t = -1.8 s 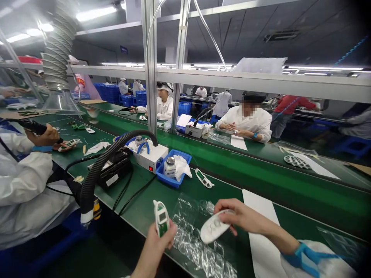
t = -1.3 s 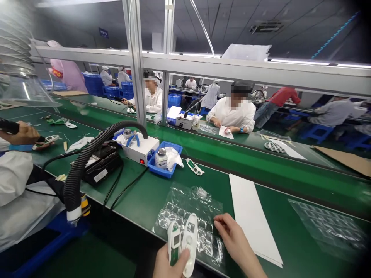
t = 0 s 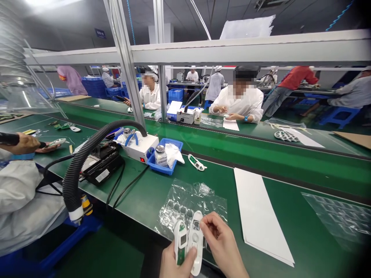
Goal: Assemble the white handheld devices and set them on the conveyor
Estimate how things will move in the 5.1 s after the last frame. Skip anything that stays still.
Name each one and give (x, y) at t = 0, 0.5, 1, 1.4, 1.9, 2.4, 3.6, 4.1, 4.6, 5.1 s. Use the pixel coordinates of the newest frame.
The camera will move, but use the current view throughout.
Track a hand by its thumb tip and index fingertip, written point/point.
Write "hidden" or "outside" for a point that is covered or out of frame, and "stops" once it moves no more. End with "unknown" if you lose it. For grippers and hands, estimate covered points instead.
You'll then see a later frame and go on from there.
white device body with green circuit board: (181, 241) (155, 246) (127, 251) (57, 264) (59, 263) (84, 272) hidden hidden (105, 244) (95, 262)
white front cover with buttons: (196, 242) (191, 240) (147, 239) (71, 244) (72, 248) (102, 254) hidden hidden (124, 240) (116, 257)
white wiping cloth: (173, 154) (173, 154) (173, 154) (173, 154) (173, 154) (173, 154) (173, 154) (176, 151) (164, 152) (142, 184)
right hand: (201, 220)/(202, 231) (192, 225)/(198, 227) (134, 237)/(134, 247) (73, 228)/(71, 250) (74, 232)/(75, 255) (108, 242)/(96, 263) (164, 176)/(168, 174) (176, 140)/(182, 146) (155, 150)/(157, 151) (139, 185)/(133, 186)

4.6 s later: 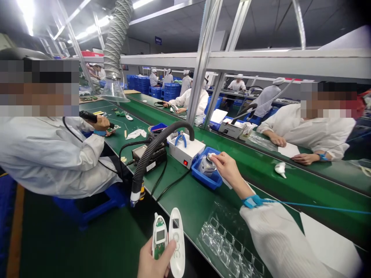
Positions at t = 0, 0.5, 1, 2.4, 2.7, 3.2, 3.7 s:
white device body with green circuit board: (159, 236) (151, 250) (152, 267) (156, 265) (158, 266) (158, 263) hidden
white front cover with buttons: (177, 242) (170, 256) (171, 270) (177, 275) (178, 277) (177, 270) hidden
white wiping cloth: (216, 162) (198, 191) (178, 264) hidden outside (244, 228) (223, 168)
left hand: (178, 237)/(174, 245) (170, 250)/(165, 263) (170, 271)/outside (174, 270)/outside (177, 272)/outside (179, 269)/outside unknown
right hand: (210, 158)/(209, 159) (200, 193)/(192, 190) (182, 268)/(171, 276) unknown

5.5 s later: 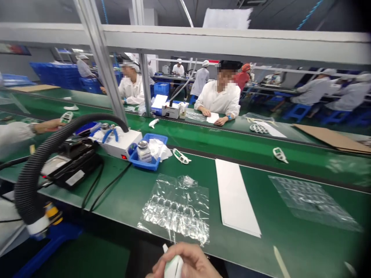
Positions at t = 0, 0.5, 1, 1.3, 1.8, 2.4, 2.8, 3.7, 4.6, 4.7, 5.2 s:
white device body with green circuit board: (172, 267) (260, 251) (251, 232) (242, 205) (237, 200) (221, 219) (212, 223) (209, 221) (181, 214) (178, 205) (214, 138)
white front cover with buttons: (180, 269) (270, 257) (259, 236) (247, 209) (242, 204) (223, 221) (213, 224) (211, 224) (179, 217) (176, 207) (212, 139)
right hand: (182, 266)/(165, 254) (229, 241)/(213, 236) (240, 228)/(228, 217) (244, 195)/(240, 195) (243, 192)/(245, 196) (212, 208)/(213, 218) (206, 209)/(208, 216) (206, 212)/(207, 218) (184, 246)/(180, 239) (183, 241)/(180, 240) (213, 140)/(214, 143)

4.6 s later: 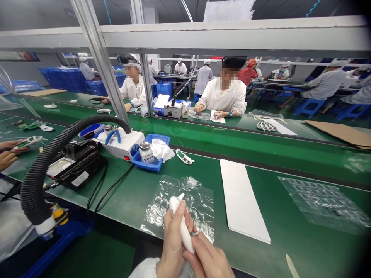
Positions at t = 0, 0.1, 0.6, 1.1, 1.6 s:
white device body with green circuit board: (181, 223) (178, 213) (218, 137) (207, 131) (207, 131)
white front cover with buttons: (179, 226) (176, 215) (216, 138) (207, 129) (207, 129)
white device body with green circuit board: (184, 157) (184, 157) (184, 157) (183, 158) (167, 196)
left hand: (183, 202)/(184, 216) (182, 197)/(183, 213) (141, 186)/(141, 186) (142, 189)/(143, 190) (175, 203)/(178, 190)
right hand: (187, 251)/(183, 243) (186, 246)/(183, 245) (217, 139)/(218, 142) (188, 163)/(184, 157) (170, 182)/(165, 188)

